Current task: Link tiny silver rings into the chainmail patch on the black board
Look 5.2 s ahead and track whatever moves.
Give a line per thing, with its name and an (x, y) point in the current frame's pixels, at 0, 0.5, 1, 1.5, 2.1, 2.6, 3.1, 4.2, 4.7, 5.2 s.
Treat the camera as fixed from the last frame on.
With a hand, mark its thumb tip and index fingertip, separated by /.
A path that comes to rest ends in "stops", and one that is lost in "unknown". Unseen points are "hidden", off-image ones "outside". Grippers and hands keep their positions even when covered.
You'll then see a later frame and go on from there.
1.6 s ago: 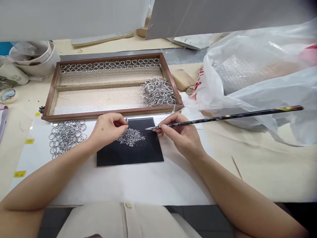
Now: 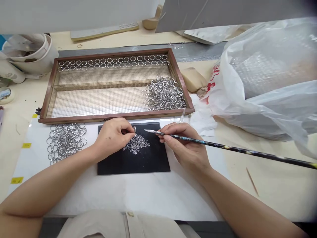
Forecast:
long black patterned picker pencil with white tip: (233, 149) (216, 154) (216, 156) (215, 156) (215, 156) (231, 151) (230, 151) (232, 152) (220, 152) (219, 153)
right hand: (164, 136)/(166, 136) (162, 139)/(157, 137) (159, 139)/(155, 138) (159, 139)/(155, 138) (159, 139)/(155, 137) (163, 137)/(163, 142) (161, 138)/(160, 142) (162, 138)/(160, 142) (162, 137)/(158, 137) (160, 137)/(156, 138)

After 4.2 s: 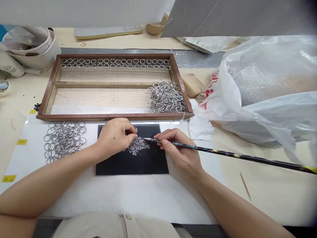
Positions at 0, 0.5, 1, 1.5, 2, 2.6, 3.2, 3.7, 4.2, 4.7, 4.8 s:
long black patterned picker pencil with white tip: (233, 155) (222, 155) (221, 156) (221, 157) (237, 153) (239, 154) (229, 168) (228, 169) stops
right hand: (163, 139)/(161, 143) (163, 139)/(159, 138) (162, 139)/(158, 139) (162, 139)/(158, 139) (168, 140)/(167, 145) (167, 140)/(166, 147) (161, 142)/(158, 141) stops

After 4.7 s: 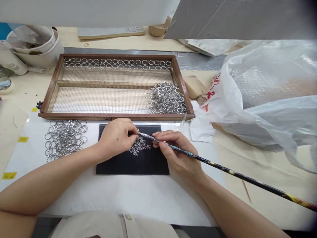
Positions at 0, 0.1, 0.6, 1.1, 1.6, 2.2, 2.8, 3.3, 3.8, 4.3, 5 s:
long black patterned picker pencil with white tip: (229, 171) (229, 172) (231, 171) (240, 155) (240, 156) (229, 165) (230, 167) (230, 168) (235, 155) (233, 156) (229, 161)
right hand: (160, 142)/(158, 141) (160, 142)/(158, 141) (163, 141)/(160, 142) (167, 141)/(168, 147) (167, 140)/(167, 146) (163, 141)/(160, 142) (161, 141)/(159, 141) (160, 141)/(159, 141) (164, 138)/(164, 143) (163, 139)/(162, 144) (163, 140)/(162, 140)

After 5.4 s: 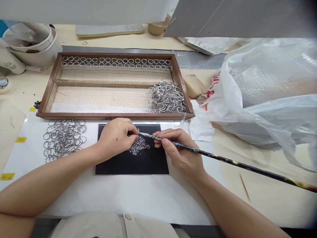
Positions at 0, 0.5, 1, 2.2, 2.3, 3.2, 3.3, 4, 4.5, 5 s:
long black patterned picker pencil with white tip: (229, 161) (229, 162) (231, 163) (233, 161) (234, 155) (232, 158) (231, 160) (228, 165) (229, 166) (228, 170)

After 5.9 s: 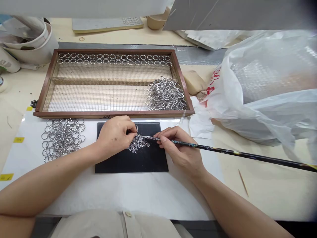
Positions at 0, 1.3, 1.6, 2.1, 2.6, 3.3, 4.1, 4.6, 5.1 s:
long black patterned picker pencil with white tip: (233, 152) (229, 160) (229, 160) (235, 152) (234, 152) (232, 155) (227, 156) stops

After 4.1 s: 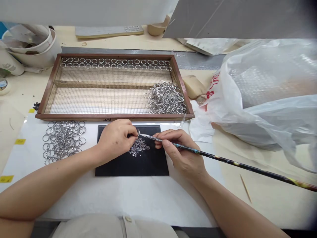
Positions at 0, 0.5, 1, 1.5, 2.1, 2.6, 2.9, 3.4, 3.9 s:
long black patterned picker pencil with white tip: (228, 161) (228, 160) (227, 161) (228, 161) (228, 162) (230, 158) (230, 159) (229, 160) (233, 155)

